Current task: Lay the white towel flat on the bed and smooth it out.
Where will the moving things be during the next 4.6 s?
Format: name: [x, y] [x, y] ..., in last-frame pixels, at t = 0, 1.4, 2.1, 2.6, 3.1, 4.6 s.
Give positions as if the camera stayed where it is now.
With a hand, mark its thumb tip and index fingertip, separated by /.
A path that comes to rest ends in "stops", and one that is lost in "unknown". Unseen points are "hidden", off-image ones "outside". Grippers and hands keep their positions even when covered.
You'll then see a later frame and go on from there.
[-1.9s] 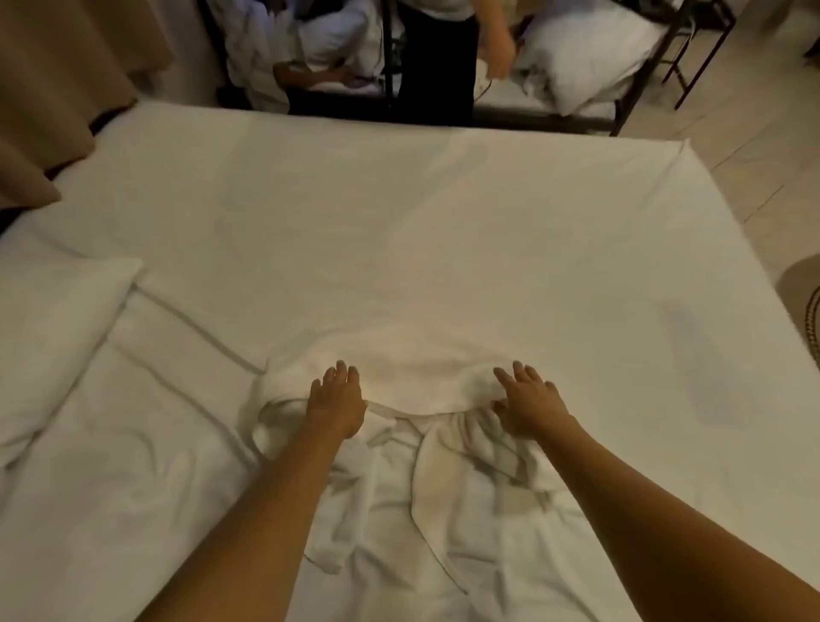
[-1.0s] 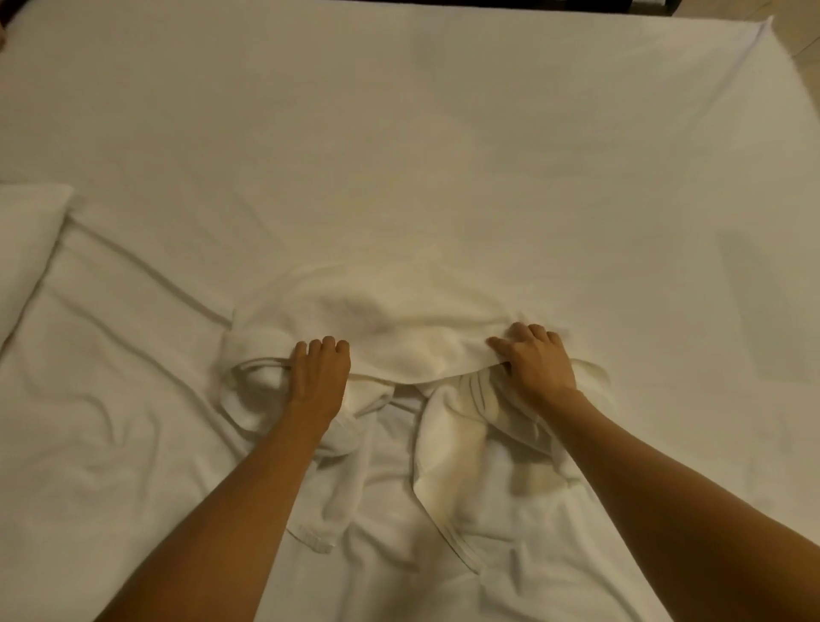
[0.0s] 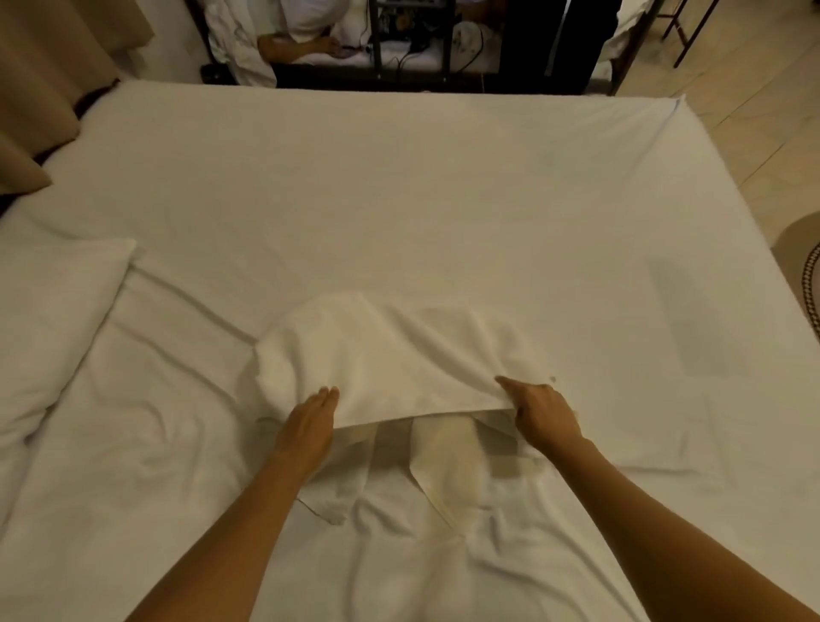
white towel: [407, 385] [444, 312] [475, 71] [451, 335] [447, 347] [466, 408]
left hand: [314, 416]/[332, 377] [371, 111]/[361, 82] outside [336, 482]/[357, 417] [349, 529]/[364, 468] [343, 608]/[359, 552]
right hand: [529, 401]/[498, 371] [568, 137]/[566, 110] outside [590, 490]/[573, 453] [557, 499]/[551, 460] outside/[645, 600]

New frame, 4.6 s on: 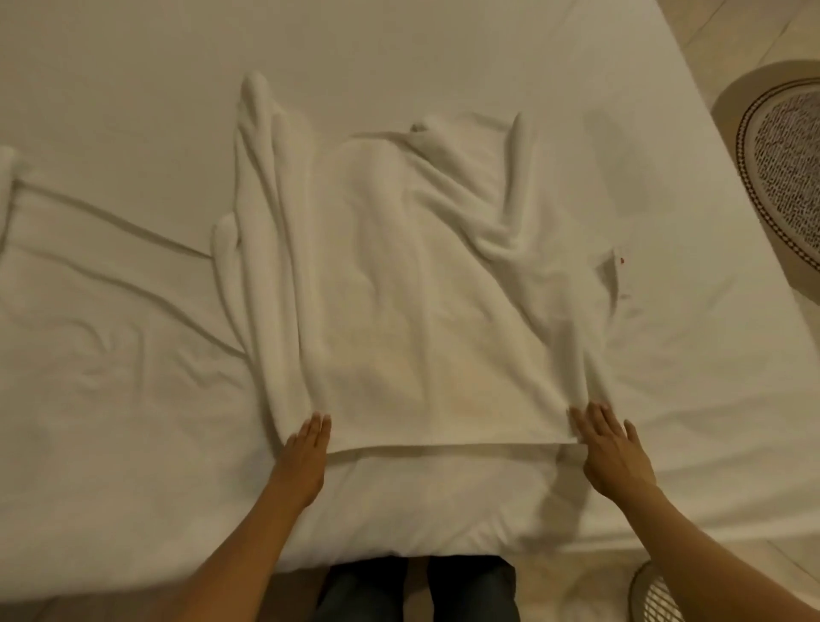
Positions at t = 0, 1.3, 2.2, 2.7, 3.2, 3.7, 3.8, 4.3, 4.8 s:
white towel: [416, 289] [398, 284] [398, 284] [417, 287] [395, 226] [499, 297] [508, 292] [565, 239] [560, 235]
left hand: [309, 454]/[319, 409] [484, 257]/[477, 226] [548, 202]/[548, 179] [515, 171]/[488, 150] [553, 214]/[552, 198] [591, 209]/[600, 201] [612, 213]/[616, 207] [752, 248]/[756, 238] [731, 272]/[744, 249]
right hand: [597, 449]/[576, 401] [611, 293]/[633, 270] [615, 260]/[628, 250] [613, 260]/[629, 245] [614, 268]/[620, 261] [681, 288]/[682, 276] [702, 293]/[704, 280] [812, 349]/outside [771, 332]/[798, 324]

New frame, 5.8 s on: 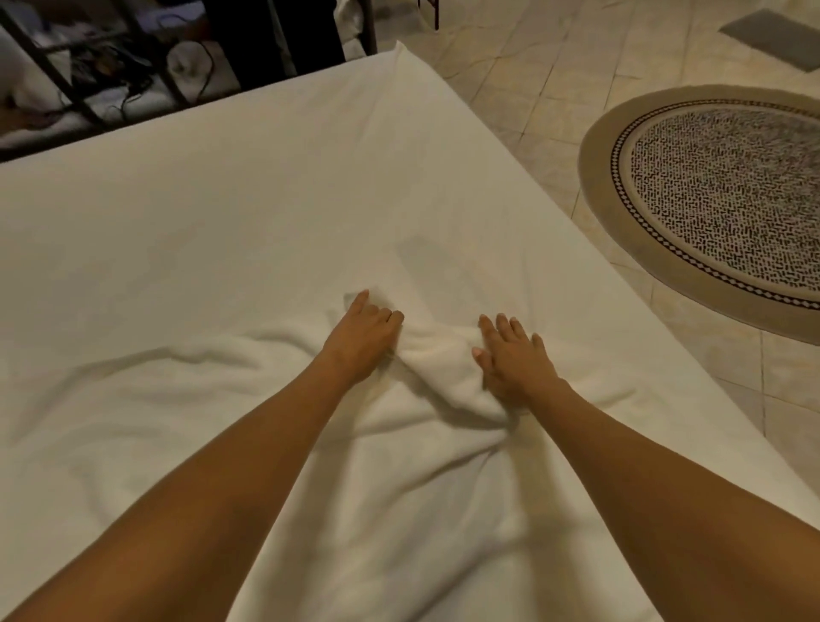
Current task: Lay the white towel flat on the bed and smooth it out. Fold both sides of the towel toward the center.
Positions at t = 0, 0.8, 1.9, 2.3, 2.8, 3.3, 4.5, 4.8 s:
white towel: [320, 513] [322, 507] [249, 493] [249, 493] [249, 493] [249, 493] [249, 493] [227, 506]
left hand: [377, 331]/[394, 311] [402, 335]/[392, 310] [446, 301]/[431, 270] [439, 309]/[427, 277] [321, 427]/[302, 387] [99, 587]/[82, 535] outside outside
right hand: [478, 345]/[484, 314] [471, 345]/[477, 329] [503, 309]/[518, 280] [507, 312]/[521, 285] [435, 398]/[451, 359] [254, 509]/[276, 454] outside outside

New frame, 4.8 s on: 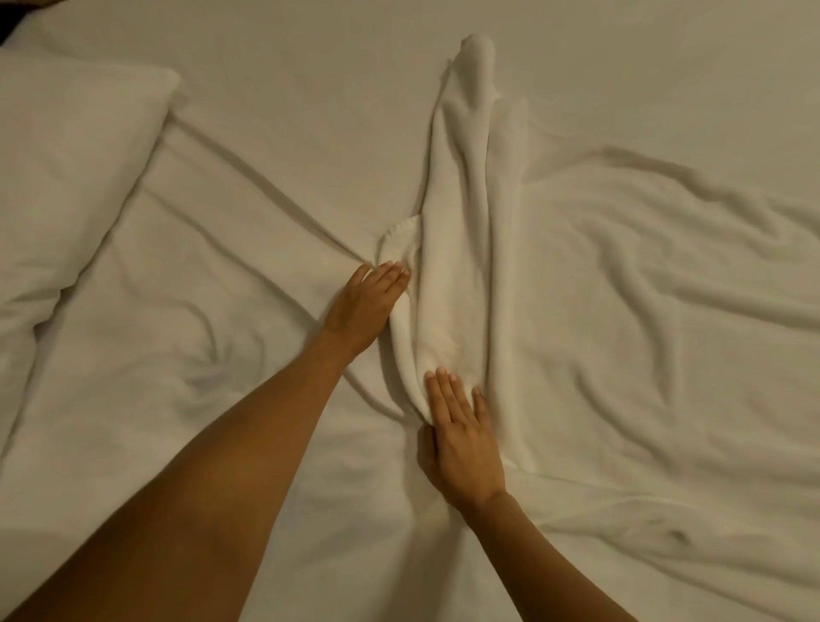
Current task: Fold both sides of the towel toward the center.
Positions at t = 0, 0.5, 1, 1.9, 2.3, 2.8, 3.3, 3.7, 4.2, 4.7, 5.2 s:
white towel: [641, 333] [675, 353] [633, 434] [525, 418] [513, 427] [508, 443] [509, 384] [509, 384] [448, 361] [476, 371] [538, 394]
left hand: [377, 300]/[394, 287] [299, 343]/[326, 332] [96, 470]/[115, 454] [190, 542]/[210, 477] [93, 558]/[149, 495] [100, 568]/[126, 502] [179, 417]/[174, 391] [255, 303]/[243, 279] [286, 291]/[271, 269] [306, 324]/[307, 299] [395, 368]/[369, 343]
right hand: [427, 429]/[433, 380] [444, 448]/[440, 394] [280, 566]/[294, 615] [375, 546]/[367, 489] [305, 592]/[297, 513] outside/[273, 558] [358, 396]/[354, 342] [361, 235]/[347, 186] [352, 195]/[340, 169] [439, 217]/[402, 202] [477, 280]/[471, 250]

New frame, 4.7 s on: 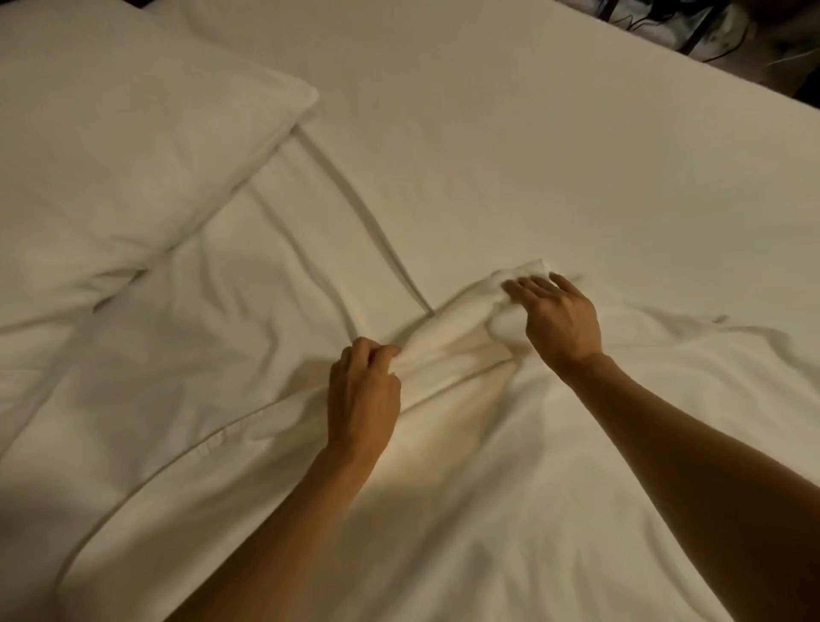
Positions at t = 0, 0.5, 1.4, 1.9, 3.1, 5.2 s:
white towel: [551, 487] [612, 533] [571, 490] [457, 369] [486, 423] [510, 451]
left hand: [388, 384]/[396, 358] [471, 461]/[439, 419] [429, 381]/[415, 377] [322, 241]/[315, 209] [308, 283]/[310, 244] [323, 235]/[373, 223]
right hand: [549, 314]/[512, 286] [574, 391]/[565, 353] [551, 292]/[541, 295] [411, 204]/[421, 160] [357, 350]/[379, 316] [218, 378]/[258, 337]

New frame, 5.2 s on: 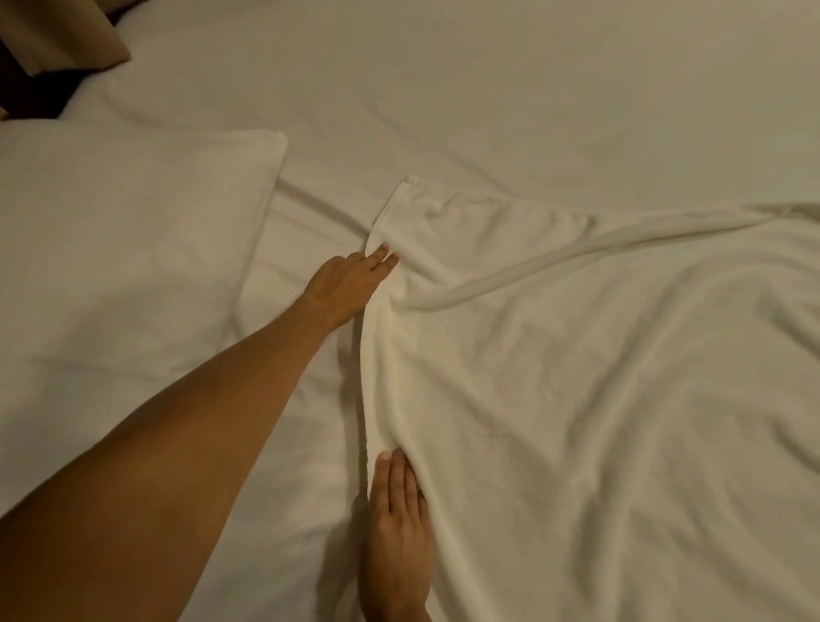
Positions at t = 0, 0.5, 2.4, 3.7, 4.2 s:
white towel: [628, 417] outside outside outside outside
left hand: [355, 278]/[397, 247] [486, 229]/[521, 203] outside outside outside
right hand: [321, 458]/[341, 403] [665, 545]/[666, 475] outside outside outside

